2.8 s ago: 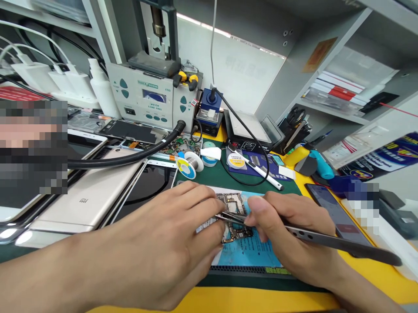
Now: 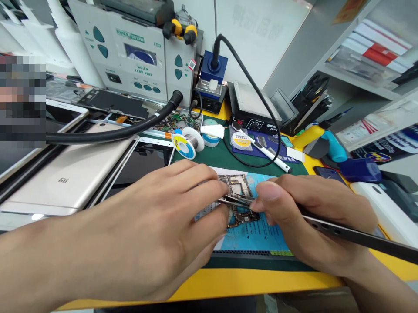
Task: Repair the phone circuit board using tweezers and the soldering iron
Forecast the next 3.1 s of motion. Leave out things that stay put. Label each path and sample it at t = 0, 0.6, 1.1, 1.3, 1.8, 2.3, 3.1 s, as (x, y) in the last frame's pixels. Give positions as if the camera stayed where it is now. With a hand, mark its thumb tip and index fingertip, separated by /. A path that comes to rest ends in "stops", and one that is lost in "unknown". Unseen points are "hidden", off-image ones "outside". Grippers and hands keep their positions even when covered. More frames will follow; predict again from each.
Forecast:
metal tweezers with perforated handle: (320, 224) (324, 227) (320, 224) (319, 224) (321, 225) (311, 227) (312, 225)
right hand: (253, 190)/(263, 222) (256, 189)/(258, 219) (255, 185)/(252, 212) (256, 186)/(253, 215) (253, 187)/(258, 217) (257, 183)/(259, 209) (257, 186)/(275, 229)

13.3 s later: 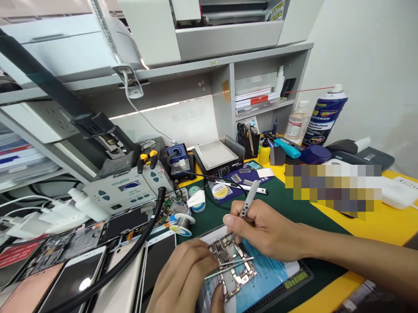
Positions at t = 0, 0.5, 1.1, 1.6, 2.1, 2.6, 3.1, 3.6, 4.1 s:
metal tweezers with perforated handle: (244, 211) (248, 206) (248, 191) (246, 198) (247, 201) (253, 199) (257, 220) (272, 201) (264, 199)
plain flat steel tweezers: (226, 268) (229, 266) (219, 252) (236, 266) (235, 268) (212, 234) (217, 233) (211, 214) (222, 209)
phone circuit board: (231, 264) (231, 264) (218, 250) (228, 264) stops
left hand: (208, 275)/(221, 267) (205, 276)/(212, 279) (203, 265)/(210, 263) (213, 287)/(226, 276) (210, 288)/(223, 280) (203, 256)/(202, 266) (202, 259)/(203, 265) (180, 246)/(182, 234) (172, 237)/(183, 213)
right hand: (223, 219)/(242, 236) (226, 211)/(243, 235) (225, 195)/(235, 220) (221, 206)/(229, 220) (221, 209)/(227, 221) (222, 205)/(217, 216) (217, 227)/(225, 238) (233, 200)/(241, 212) (237, 201)/(245, 208)

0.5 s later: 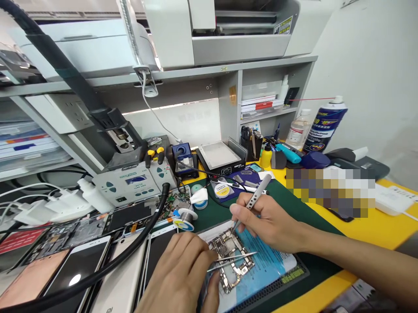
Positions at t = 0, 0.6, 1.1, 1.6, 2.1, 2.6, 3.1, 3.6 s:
metal tweezers with perforated handle: (251, 203) (251, 190) (249, 196) (250, 199) (257, 196) (259, 215) (274, 198) (265, 198)
plain flat steel tweezers: (229, 261) (221, 247) (237, 261) (235, 262) (214, 229) (219, 228) (215, 210) (226, 205)
phone circuit board: (231, 258) (220, 244) (230, 257) stops
left hand: (207, 267)/(215, 269) (206, 256)/(213, 254) (216, 276)/(228, 267) (213, 276)/(225, 271) (209, 245)/(206, 256) (207, 249)/(207, 255) (186, 236)/(190, 223) (177, 229)/(188, 208)
right hand: (231, 206)/(245, 229) (230, 192)/(238, 216) (225, 203)/(231, 216) (226, 205)/(229, 217) (228, 199)/(222, 210) (222, 220)/(228, 231) (238, 196)/(244, 208) (241, 199)/(247, 206)

